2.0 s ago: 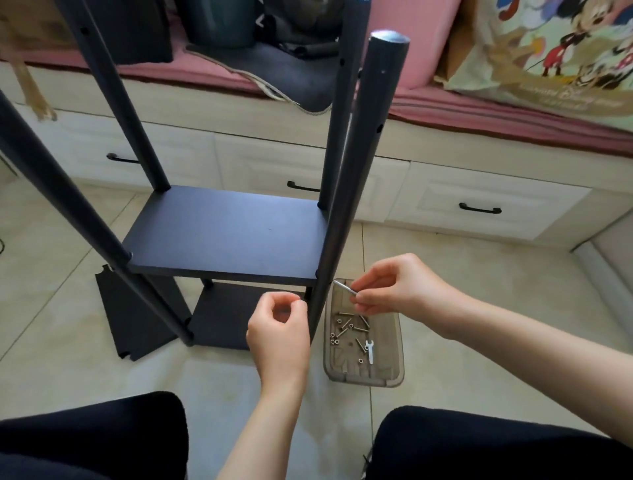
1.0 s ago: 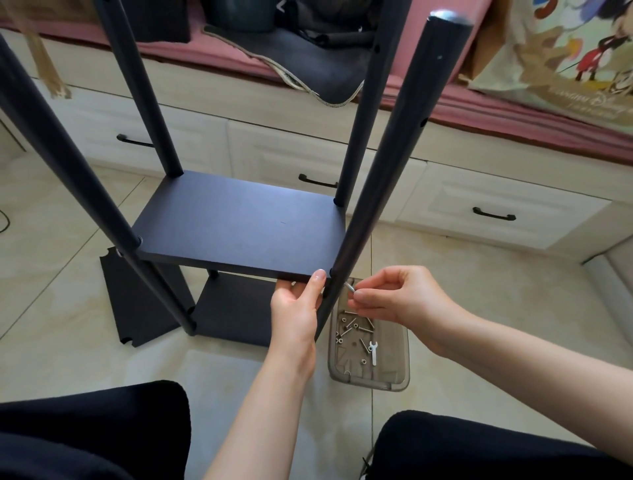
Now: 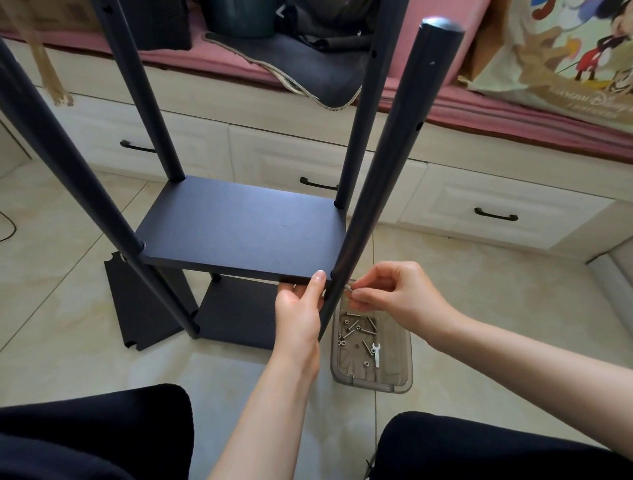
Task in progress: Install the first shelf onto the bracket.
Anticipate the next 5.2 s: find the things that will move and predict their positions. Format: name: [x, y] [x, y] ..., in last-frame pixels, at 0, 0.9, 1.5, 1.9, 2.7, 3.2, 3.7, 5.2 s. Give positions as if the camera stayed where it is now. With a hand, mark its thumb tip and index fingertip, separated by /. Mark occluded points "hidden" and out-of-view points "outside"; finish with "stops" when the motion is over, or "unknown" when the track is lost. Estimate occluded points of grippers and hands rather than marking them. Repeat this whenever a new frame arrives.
right hand: [353, 297]/[357, 295] [354, 296]/[355, 296] [356, 294]/[357, 295] [353, 295]/[353, 285] [351, 299]/[335, 268] [346, 294]/[333, 262] [345, 296]/[336, 280] [335, 293]/[320, 256]

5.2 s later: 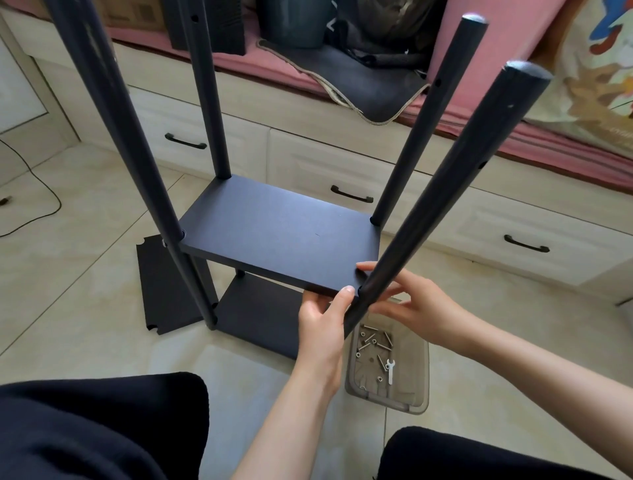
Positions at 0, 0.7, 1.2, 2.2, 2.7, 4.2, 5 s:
dark four-post shelf rack: [284, 235] [281, 230] [281, 230] [301, 238] [314, 241] [281, 228] [173, 179]
left hand: [349, 287]/[341, 276] [372, 310]/[352, 270] [367, 305]/[359, 273] [359, 298]/[343, 274] [361, 297]/[346, 273] [367, 291]/[356, 241] [237, 187]/[231, 174]
right hand: [367, 305]/[358, 267] [381, 283]/[371, 252] [358, 263]/[352, 277] [387, 349]/[382, 349] [363, 356]/[356, 352] [358, 277]/[339, 287] [255, 181]/[249, 197]

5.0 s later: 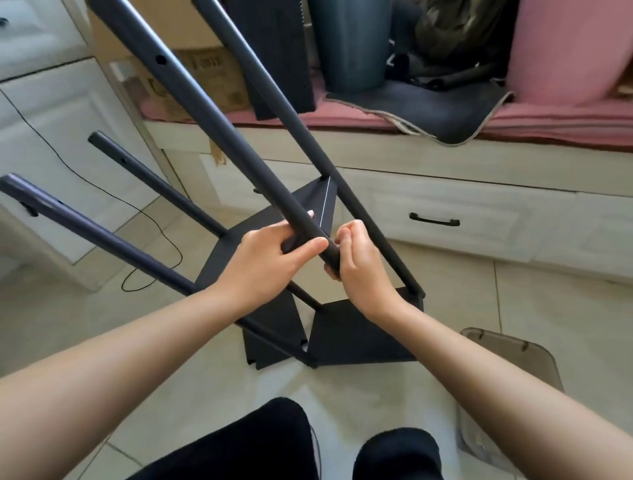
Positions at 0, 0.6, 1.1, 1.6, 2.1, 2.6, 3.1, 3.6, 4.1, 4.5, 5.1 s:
dark four-post shelf rack: [272, 238] [245, 261] [222, 320] [223, 342] [210, 351] [216, 348] [217, 357] stops
left hand: [327, 239]/[319, 225] [264, 251]/[267, 252] [219, 323]/[219, 299] [222, 347]/[229, 346] [216, 380]/[164, 400] [213, 390]/[226, 332] [216, 405]/[225, 354] stops
right hand: [341, 229]/[336, 244] [293, 227]/[292, 240] [259, 272]/[259, 284] [252, 299]/[254, 309] [242, 327]/[247, 337] [239, 341]/[243, 351] [243, 358]/[237, 368] [223, 379]/[223, 383] [221, 384]/[221, 389] [223, 382]/[221, 388] [222, 387]/[225, 392]

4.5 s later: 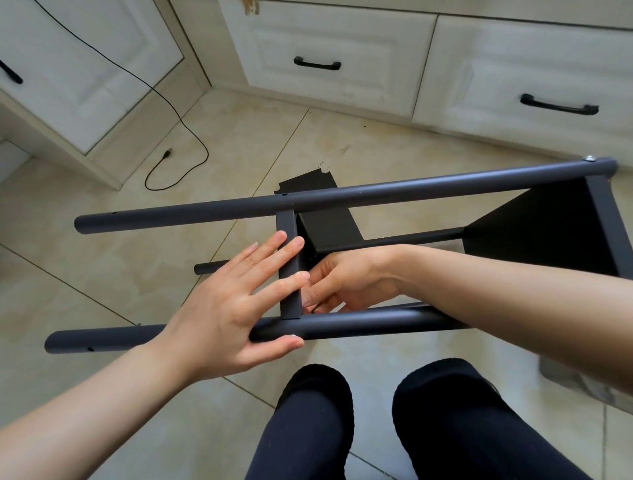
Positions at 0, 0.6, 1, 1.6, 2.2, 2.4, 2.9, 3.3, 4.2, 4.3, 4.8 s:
right hand: [298, 302]/[297, 309] [296, 307]/[302, 313] [296, 305]/[303, 313] [296, 305]/[302, 311] [295, 307]/[310, 315] [297, 305]/[311, 309] [299, 308]/[306, 314] stops

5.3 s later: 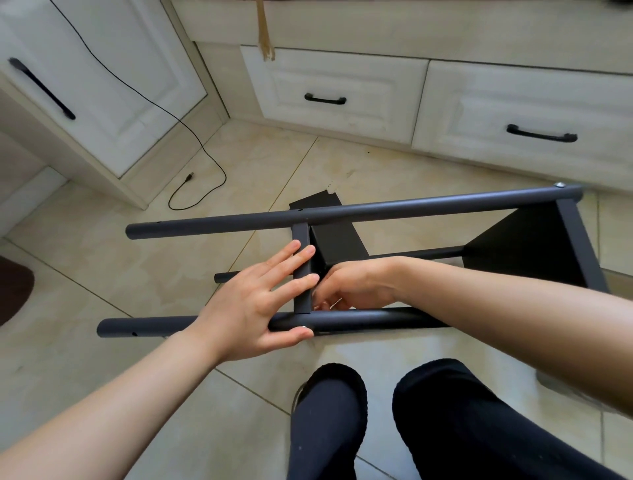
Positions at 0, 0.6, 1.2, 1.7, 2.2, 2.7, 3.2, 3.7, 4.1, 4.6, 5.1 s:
dark four-post shelf rack: [305, 273] [311, 272] [311, 273] [312, 263] [328, 193] [381, 137] [449, 153] [539, 170] [521, 164] [500, 182] [507, 182]
silver bolt: hidden hidden [310, 317] [313, 282] [353, 186] [424, 162] [470, 227] [510, 264] hidden hidden hidden
left hand: [313, 326]/[315, 276] [305, 327]/[299, 298] [287, 301]/[292, 309] [291, 274]/[288, 281] [337, 143]/[326, 157] [465, 85]/[448, 88] [539, 176]/[537, 159] [614, 242]/outside [485, 223]/[506, 187] [457, 236]/[464, 219] [546, 316]/[583, 229]
right hand: [314, 306]/[314, 312] [364, 315]/[354, 310] [385, 315]/[353, 306] [395, 280]/[355, 268] [445, 235]/[416, 203] [477, 242]/[480, 208] outside outside outside outside outside

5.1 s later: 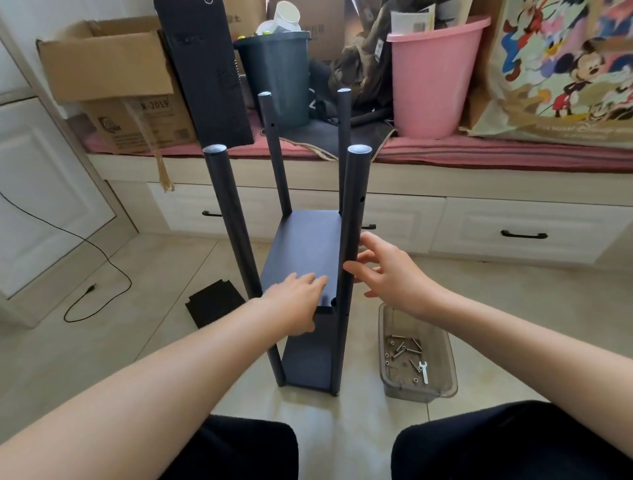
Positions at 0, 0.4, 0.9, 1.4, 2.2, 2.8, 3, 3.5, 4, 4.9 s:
dark four-post shelf rack: [305, 257] [303, 256] [301, 257] [310, 252] [310, 250] [310, 250] [310, 250] [310, 250] [318, 254] [320, 255]
silver bolt: hidden hidden hidden hidden hidden hidden hidden [396, 329] [370, 314] [369, 312]
left hand: [313, 324]/[326, 275] [311, 315]/[326, 270] [303, 310]/[325, 272] [359, 313]/[335, 264] [361, 296]/[340, 271] [358, 294]/[337, 277] [359, 293]/[338, 277] [362, 298]/[339, 273] [358, 313]/[347, 271] [331, 312]/[330, 293]
right hand: [344, 261]/[342, 247] [341, 266]/[336, 247] [338, 262]/[333, 242] [354, 250]/[349, 239] [412, 336]/[411, 334] [400, 362]/[396, 350] [404, 363]/[396, 354] [398, 334]/[402, 331] [371, 328]/[379, 323] [373, 323]/[380, 322]

